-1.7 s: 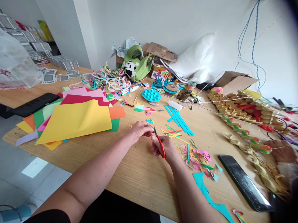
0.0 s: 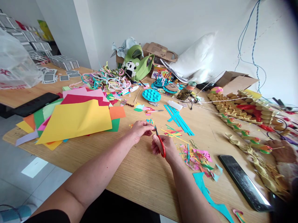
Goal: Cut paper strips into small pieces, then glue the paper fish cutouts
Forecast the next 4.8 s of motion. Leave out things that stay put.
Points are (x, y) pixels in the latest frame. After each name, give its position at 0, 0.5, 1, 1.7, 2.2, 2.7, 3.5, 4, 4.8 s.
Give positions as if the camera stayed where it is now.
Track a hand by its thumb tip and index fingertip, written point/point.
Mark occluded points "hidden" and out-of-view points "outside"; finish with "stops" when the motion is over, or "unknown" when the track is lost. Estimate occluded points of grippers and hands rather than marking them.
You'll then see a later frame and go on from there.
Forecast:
tiny turquoise paper cutout: (154, 129) (155, 129) (156, 130) (156, 130) (156, 130) (156, 129) (155, 129) (155, 129) (148, 125)
left hand: (156, 128)/(154, 128) (157, 128)/(154, 128) (156, 129)/(154, 130) (157, 129)/(154, 130) (157, 129)/(155, 130) (157, 129)/(155, 129) (157, 129)/(155, 129) (156, 128)/(155, 128) (149, 126)/(148, 126)

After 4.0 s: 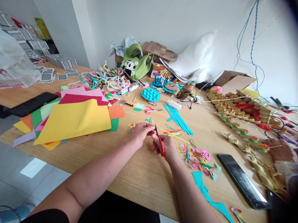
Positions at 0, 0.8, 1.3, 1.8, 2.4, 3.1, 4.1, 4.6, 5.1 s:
red-handled scissors: (160, 141) (163, 141) (163, 140) (155, 142) (152, 144) (169, 137) (169, 138) (168, 137) (160, 142)
small turquoise paper piece: hidden hidden hidden (155, 133) (154, 135) (157, 128) (157, 133) (156, 130) (155, 125)
tiny turquoise paper cutout: (155, 128) (148, 125) (134, 130) hidden hidden hidden hidden hidden hidden
left hand: (156, 128)/(155, 128) (148, 126)/(147, 126) (133, 131)/(133, 132) (149, 126)/(154, 123) (153, 134)/(154, 136) (158, 132)/(155, 130) (160, 136)/(155, 135) (159, 131)/(155, 130) (157, 126)/(153, 125)
right hand: (150, 135)/(154, 145) (151, 134)/(156, 144) (152, 133)/(157, 143) (148, 137)/(156, 145) (149, 139)/(157, 142) (158, 130)/(160, 132) (159, 131)/(161, 132) (158, 129)/(159, 133) (150, 133)/(153, 141)

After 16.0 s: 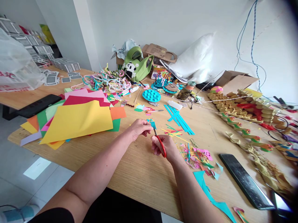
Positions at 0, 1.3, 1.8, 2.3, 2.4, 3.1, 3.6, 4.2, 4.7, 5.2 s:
small turquoise paper piece: (153, 125) (155, 125) (156, 127) (156, 127) (156, 127) (156, 128) (157, 129) stops

